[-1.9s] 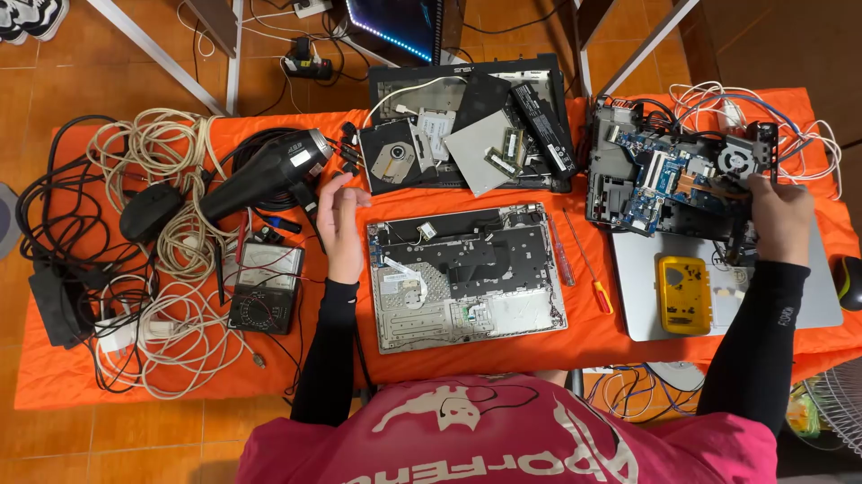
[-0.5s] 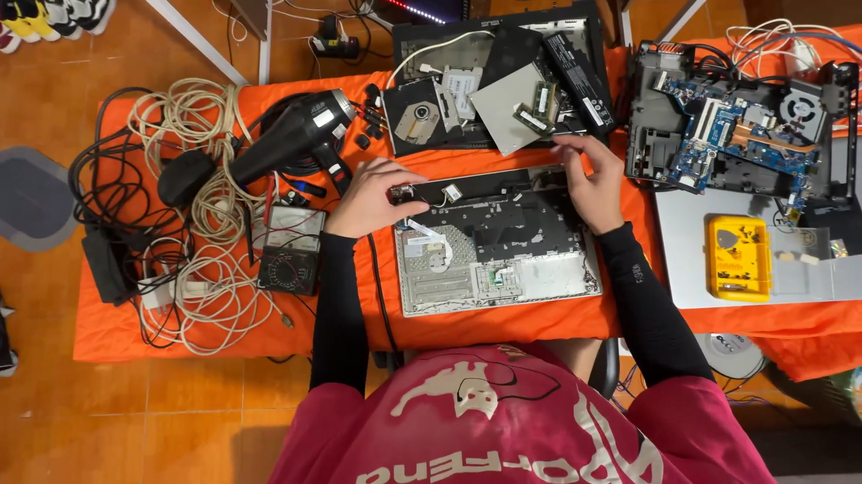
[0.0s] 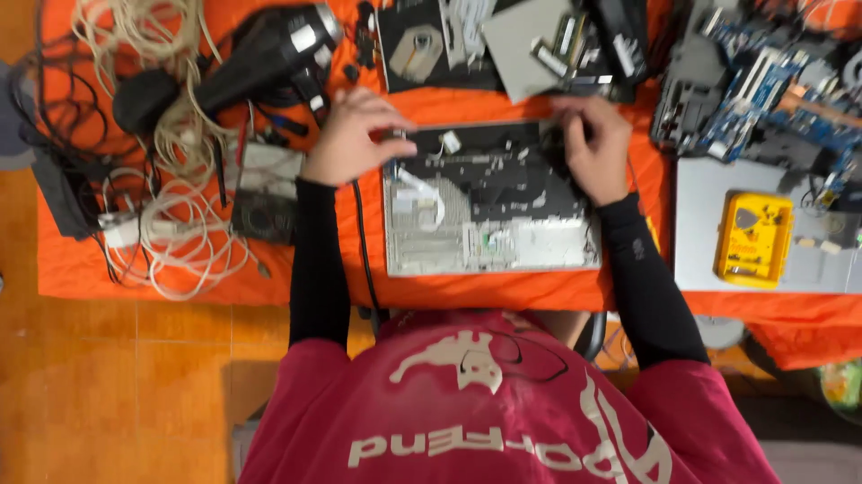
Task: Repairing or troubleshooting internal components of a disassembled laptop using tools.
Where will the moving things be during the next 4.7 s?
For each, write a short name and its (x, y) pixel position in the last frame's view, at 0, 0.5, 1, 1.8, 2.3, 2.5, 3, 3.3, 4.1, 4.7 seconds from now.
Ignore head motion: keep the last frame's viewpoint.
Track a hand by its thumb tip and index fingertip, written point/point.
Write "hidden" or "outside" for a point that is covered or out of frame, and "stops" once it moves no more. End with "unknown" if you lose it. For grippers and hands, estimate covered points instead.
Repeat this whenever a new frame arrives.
white ribbon cable: (427, 190) (427, 190) (427, 190) (415, 168) (398, 164) (401, 162) (406, 165) (410, 164) (455, 113) (454, 125)
left hand: (413, 152)/(411, 132) (423, 149)/(416, 140) (397, 158)/(390, 109) (386, 161)/(381, 99) (376, 153)/(374, 99) (392, 166)/(380, 93) (386, 164)/(378, 101) (388, 164)/(380, 100) (454, 134)/(448, 124) (437, 128)/(438, 115)
right hand: (573, 112)/(558, 102) (554, 120)/(542, 109) (523, 125)/(513, 114) (421, 182)/(425, 168) (409, 175)/(413, 162) (412, 171)/(415, 159) (415, 175)/(417, 164) (417, 175)/(419, 161) (465, 132)/(465, 118) (457, 142)/(457, 123)

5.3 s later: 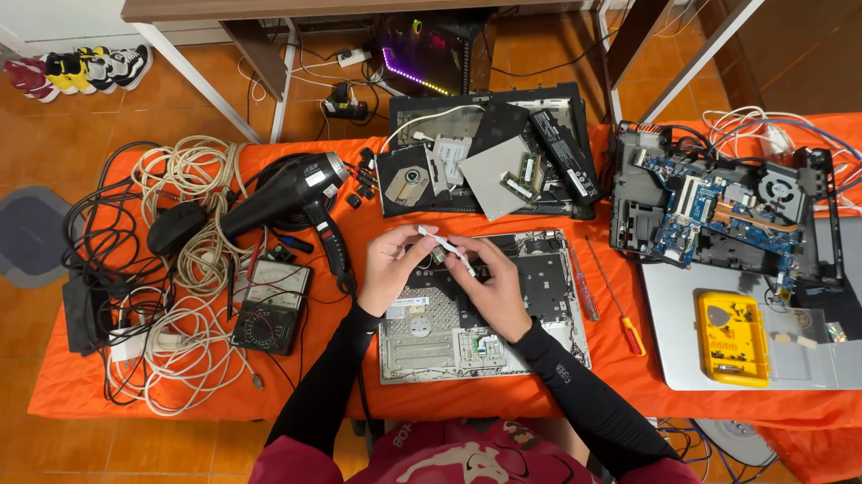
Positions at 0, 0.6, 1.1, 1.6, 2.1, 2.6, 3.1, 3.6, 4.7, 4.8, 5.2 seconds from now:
right hand: (447, 266)/(451, 238) (456, 257)/(455, 248) stops

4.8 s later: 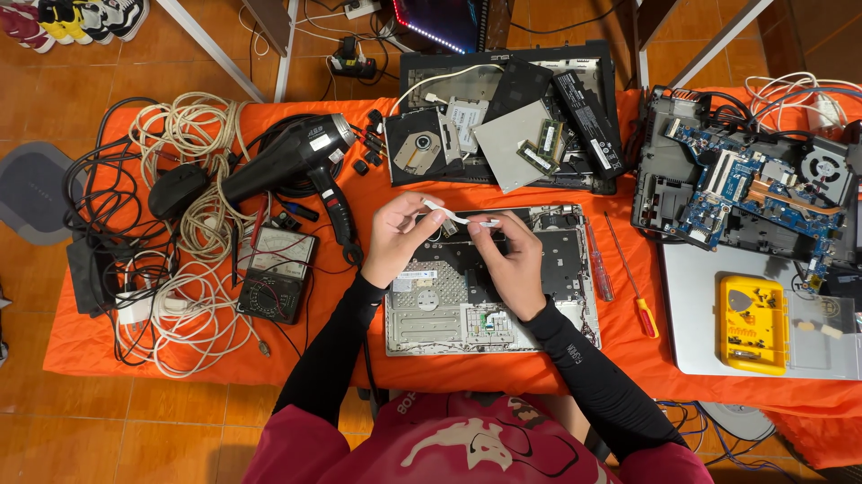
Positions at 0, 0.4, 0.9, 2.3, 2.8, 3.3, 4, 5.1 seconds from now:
left hand: (438, 217)/(440, 204) (436, 215)/(443, 202) (436, 216)/(443, 204) (452, 228)/(455, 209) (452, 228)/(454, 219) (452, 225)/(455, 205) (443, 215)/(431, 174) (448, 226)/(457, 212)

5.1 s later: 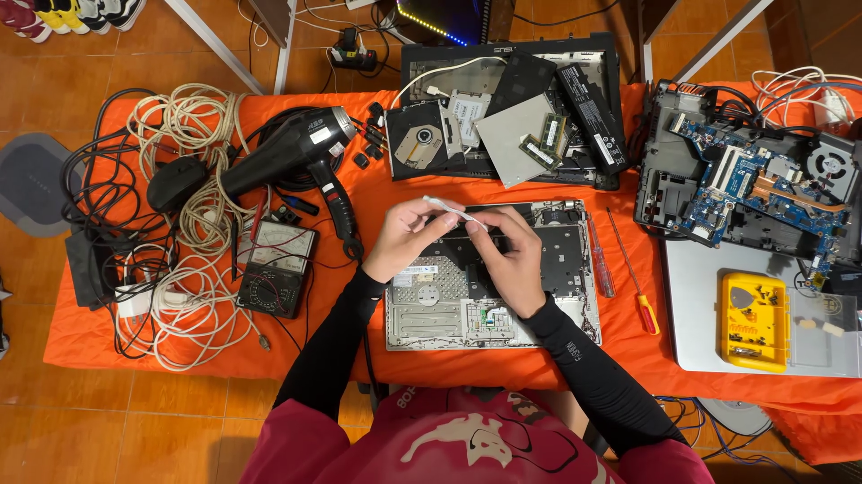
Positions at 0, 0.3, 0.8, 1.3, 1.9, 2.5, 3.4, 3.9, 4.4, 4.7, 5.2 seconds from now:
white ribbon cable: (454, 210) (452, 209) (450, 209) (449, 206) (448, 214) (458, 213) (550, 157) (545, 164) stops
yellow and red screwdriver: (646, 307) (646, 307) (646, 307) (646, 307) (646, 307) (646, 307) (646, 307) (646, 307) (646, 307) (666, 316) (685, 320)
left hand: (450, 221)/(458, 206) (449, 219)/(460, 213) (446, 217)/(454, 212) (445, 217)/(449, 206) (447, 221)/(448, 206) (435, 210)/(439, 201) (394, 175)/(396, 164) (418, 223)/(419, 210) (427, 258)/(432, 219) (431, 266)/(432, 227) (429, 273)/(413, 223)
right hand: (472, 227)/(474, 218) (470, 229)/(472, 219) (469, 231)/(468, 220) (470, 229)/(469, 218) (474, 228)/(475, 222) (479, 229)/(480, 223) (572, 169)/(575, 155) (652, 265)/(651, 253) (668, 321)/(683, 311) (659, 315)/(673, 313) (668, 312)/(678, 311)

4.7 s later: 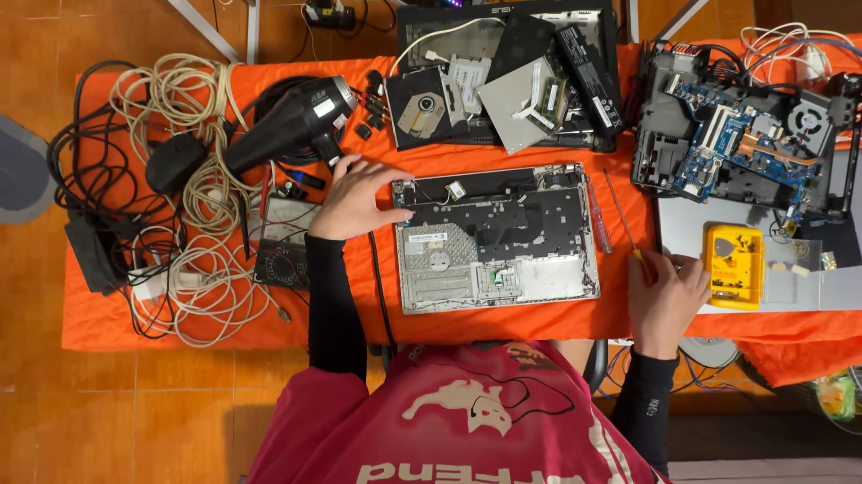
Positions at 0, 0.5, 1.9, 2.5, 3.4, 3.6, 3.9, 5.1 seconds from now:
yellow and red screwdriver: (638, 258) (653, 262) (587, 155) (422, 158) (404, 169) stops
left hand: (410, 219)/(410, 178) (407, 226)/(389, 175) (424, 222)/(418, 161) (420, 234)/(410, 187) stops
right hand: (634, 257)/(647, 254) (641, 254)/(651, 253) (604, 152)/(631, 124) (457, 163)/(461, 118) (428, 179)/(427, 141) stops

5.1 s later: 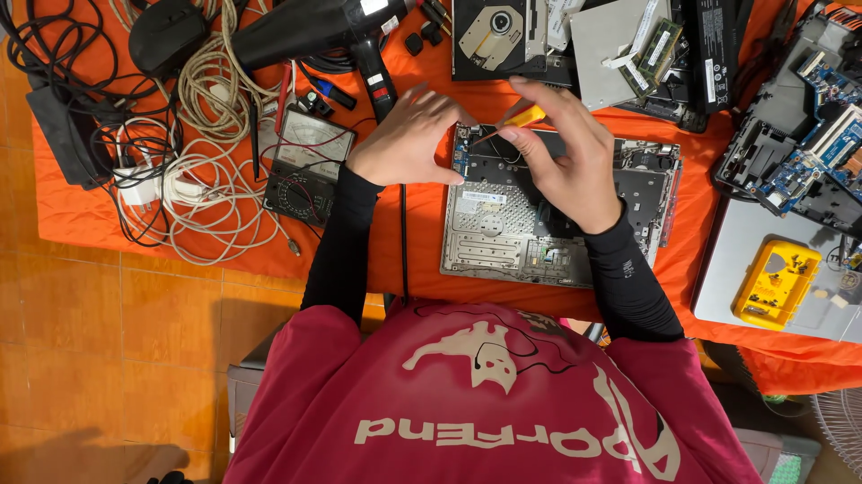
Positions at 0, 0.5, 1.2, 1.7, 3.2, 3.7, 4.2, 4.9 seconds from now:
yellow and red screwdriver: (521, 118) (481, 139) (479, 156) (480, 157) (484, 164) (481, 165) (479, 165) hidden
left hand: (460, 183)/(468, 124) (463, 186)/(472, 121) (457, 185)/(477, 132) (459, 187)/(475, 136) (457, 190)/(463, 145) (459, 190)/(478, 140) (461, 190)/(477, 136) (461, 189)/(468, 135)
right hand: (502, 133)/(521, 82) (474, 153)/(476, 119) (483, 167)/(473, 144) (483, 166)/(469, 139) (499, 171)/(481, 137) (497, 174)/(478, 137) (504, 173)/(476, 144) (505, 165)/(480, 128)

